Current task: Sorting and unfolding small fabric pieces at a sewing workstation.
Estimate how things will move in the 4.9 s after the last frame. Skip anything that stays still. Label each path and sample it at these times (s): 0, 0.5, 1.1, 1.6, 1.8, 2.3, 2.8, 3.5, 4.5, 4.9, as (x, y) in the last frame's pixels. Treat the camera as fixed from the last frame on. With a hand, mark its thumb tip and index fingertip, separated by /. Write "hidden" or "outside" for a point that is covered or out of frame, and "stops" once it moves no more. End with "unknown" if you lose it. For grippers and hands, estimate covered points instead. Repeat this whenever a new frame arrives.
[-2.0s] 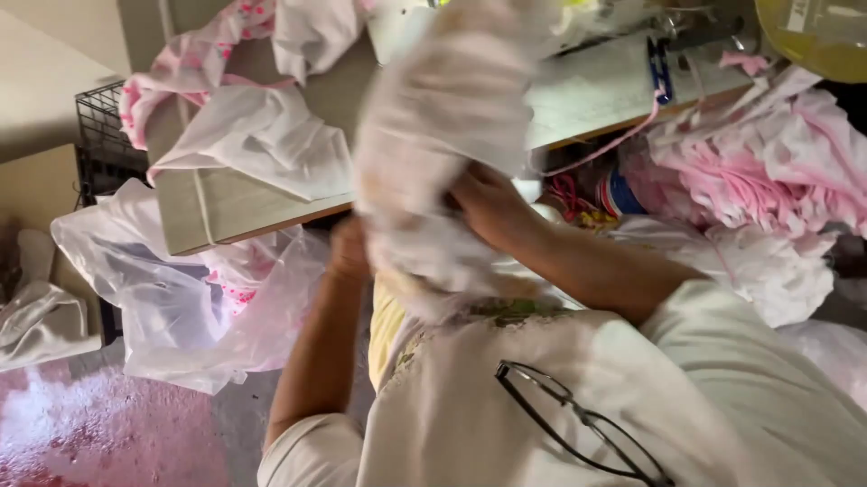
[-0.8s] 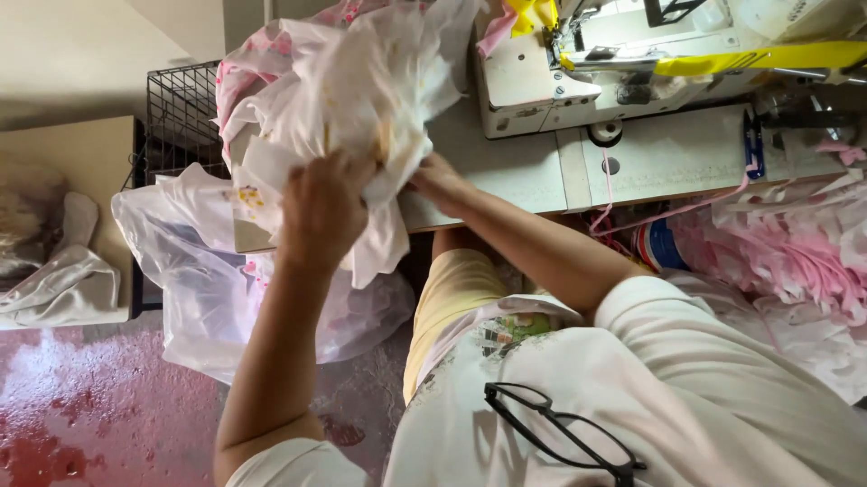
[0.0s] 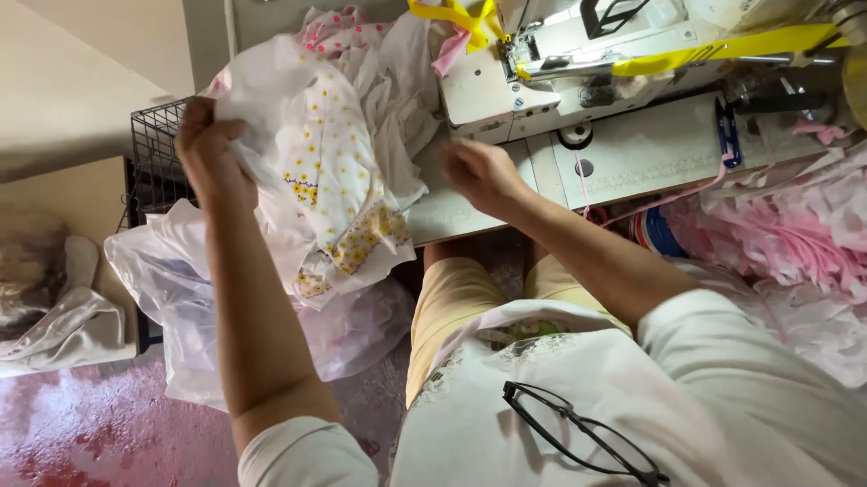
white garment with yellow dots: (301, 129) (186, 266) (427, 212) (492, 125) (497, 143) (507, 167) (525, 136) (505, 97) (520, 147) (505, 138)
left hand: (249, 132)/(240, 116) (5, 211)/outside (382, 163)/(399, 132) (460, 77)/(467, 70) (494, 124)/(522, 109) (513, 127)/(513, 87) (506, 119)/(510, 104) (458, 105)/(451, 54) (469, 216)/(475, 217) (491, 229)/(498, 199)
right hand: (445, 171)/(436, 150) (383, 209)/(382, 198) (491, 251)/(500, 251) (516, 187)/(520, 192) (523, 191)/(524, 174) (548, 196)/(549, 202) (556, 173)/(553, 181) (530, 132)/(531, 143) (641, 186)/(634, 189) (530, 132)/(532, 142)

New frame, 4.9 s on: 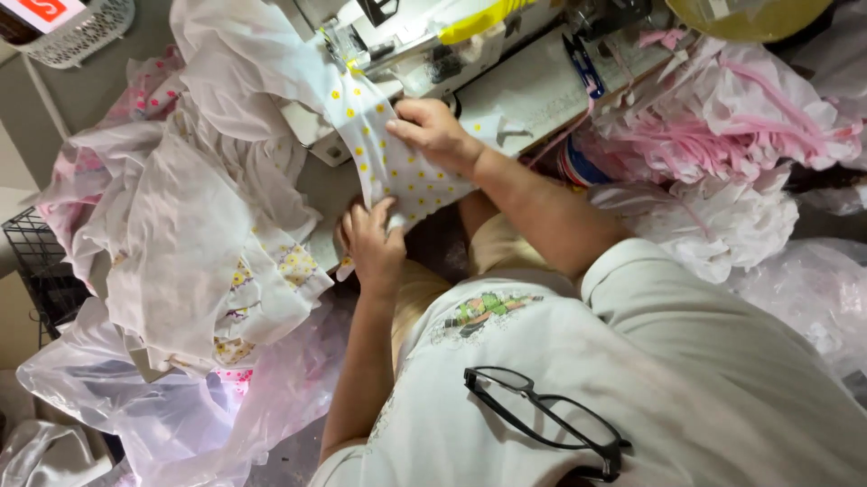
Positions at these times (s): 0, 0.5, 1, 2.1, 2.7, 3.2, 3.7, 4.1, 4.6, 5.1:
white garment with yellow dots: (373, 142) (337, 134) (310, 75) (355, 161) (397, 215) (295, 197) (348, 158) (377, 139) (351, 125) (367, 133)
left hand: (397, 233)/(392, 202) (295, 137)/(294, 134) (361, 121)/(338, 95) (343, 184)/(342, 183) (424, 260)/(411, 267) (354, 172)/(358, 165) (342, 131)/(339, 96) (365, 98)/(337, 79) (404, 187)/(393, 168) (356, 124)/(326, 85)
right hand: (392, 130)/(400, 137) (405, 138)/(404, 150) (410, 151)/(400, 140) (396, 156)/(377, 149) (398, 198)/(429, 188) (378, 220)/(376, 199) (410, 177)/(404, 182) (433, 142)/(439, 150) (428, 152)/(433, 161) (430, 174)/(432, 181)

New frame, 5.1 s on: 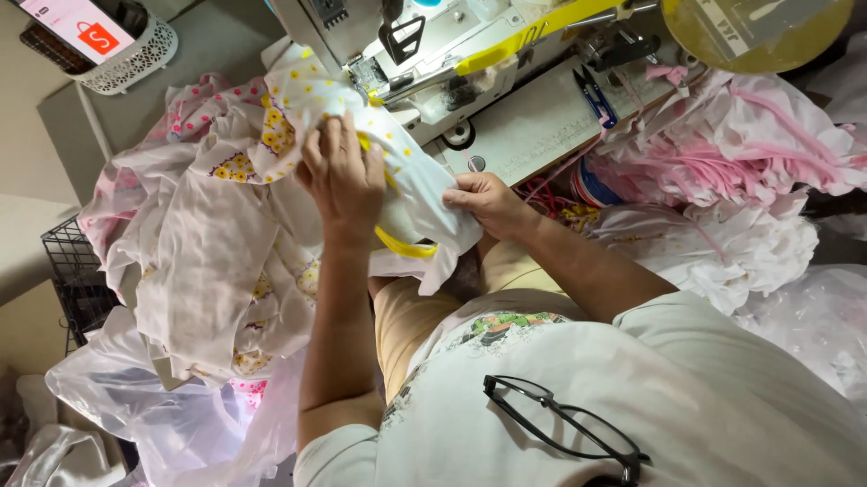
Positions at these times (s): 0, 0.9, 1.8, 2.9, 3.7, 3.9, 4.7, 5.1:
white garment with yellow dots: (386, 156) (370, 166) (264, 155) (238, 162) stops
white garment with yellow dots: hidden hidden hidden (281, 299) (354, 210) (347, 218) (352, 134) (366, 135)
left hand: (376, 147)/(349, 110) (380, 241)/(386, 233) (245, 250)/(239, 231) (167, 295)/(150, 283) (353, 144)/(355, 115) (382, 157)/(376, 124) (321, 197)/(306, 181) (320, 120)/(292, 84)
right hand: (445, 194)/(447, 201) (435, 172)/(425, 140) (297, 179)/(291, 166) (387, 253)/(360, 225) (404, 196)/(402, 188) (432, 201)/(433, 204) (434, 177)/(433, 184) (405, 160)/(410, 170)

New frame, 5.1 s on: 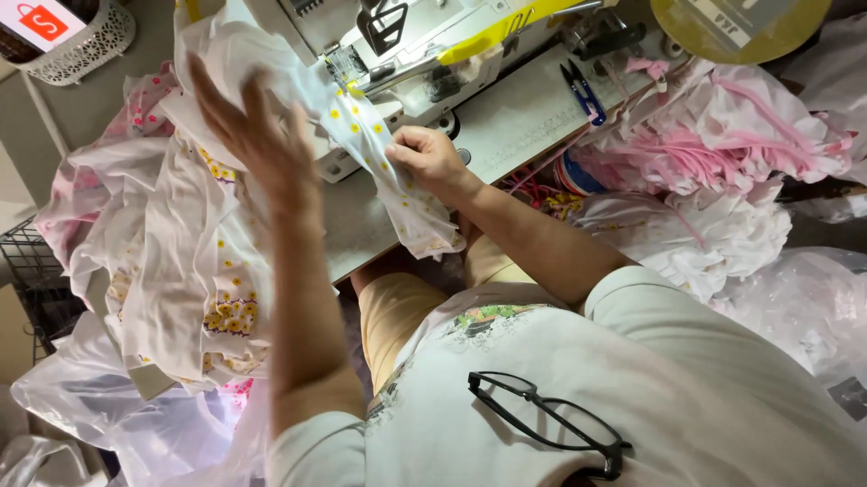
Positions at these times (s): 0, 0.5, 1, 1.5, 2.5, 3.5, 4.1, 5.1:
white garment with yellow dots: (345, 129) (379, 169) (362, 158) (333, 144) (288, 82) (393, 196) (292, 218) (327, 136)
left hand: (296, 113)/(263, 75) (374, 237)/(378, 234) (380, 239)/(378, 212) (293, 118)/(286, 98) (266, 53)/(247, 23) (403, 261)/(404, 271) (362, 233)/(361, 218) (355, 160)/(348, 140)
right hand: (387, 153)/(392, 164) (499, 167)/(492, 165) (396, 159)/(398, 171) (405, 162)/(405, 173) (365, 135)/(356, 112) (431, 192)/(448, 193) (379, 250)/(379, 228) (433, 156)/(435, 160)

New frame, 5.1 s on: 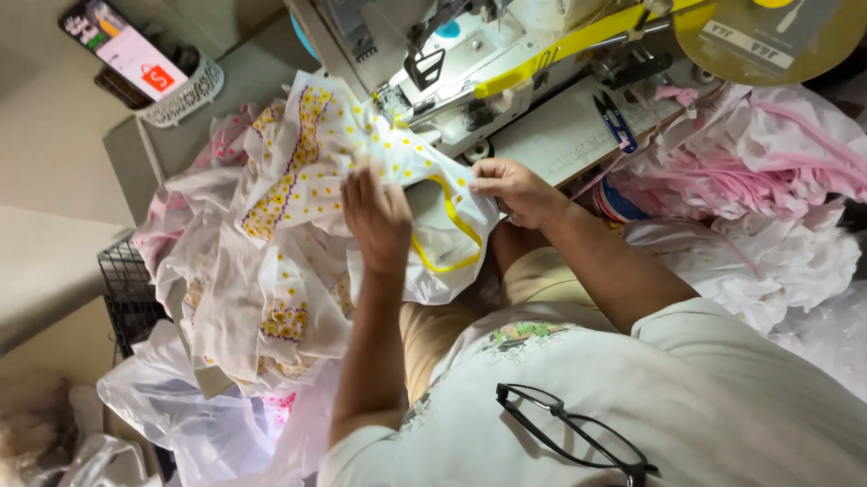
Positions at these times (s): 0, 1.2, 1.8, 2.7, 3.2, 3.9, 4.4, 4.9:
white garment with yellow dots: (373, 162) (386, 159) (373, 175) (271, 186) (272, 116) stops
white garment with yellow dots: hidden hidden hidden hidden (221, 334) (376, 199) (377, 191) (366, 161)
left hand: (396, 183)/(391, 166) (416, 261)/(418, 246) (393, 238)/(394, 230) (273, 258)/(255, 230) (166, 381)/(164, 356) (335, 140)/(326, 140) (405, 154)/(388, 123) (337, 183)/(328, 165)
right hand: (466, 179)/(468, 183) (430, 188)/(432, 187) (437, 176)/(428, 155) (302, 177)/(294, 158) (265, 243)/(220, 209) (435, 217)/(440, 218) (465, 212)/(465, 222) (434, 182)/(432, 192)

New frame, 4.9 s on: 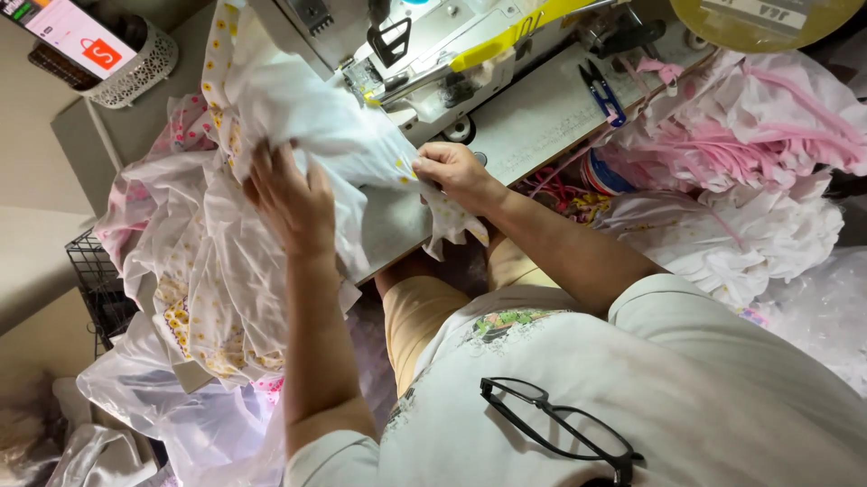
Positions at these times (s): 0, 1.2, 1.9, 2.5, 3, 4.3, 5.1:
white garment with yellow dots: (339, 142) (358, 148) (395, 173) (390, 172) (354, 157) (283, 82) (420, 165)
left hand: (308, 167)/(297, 148) (400, 200)/(410, 178) (393, 259)/(407, 264) (390, 252)/(394, 239) (309, 126)/(304, 113) (270, 136)/(270, 102) (428, 285)/(436, 277)
right hand: (413, 162)/(412, 173) (416, 274)/(397, 259) (492, 197)/(486, 191) (423, 173)/(423, 182) (423, 167)/(421, 177) (405, 162)/(393, 141) (503, 165)/(548, 152)

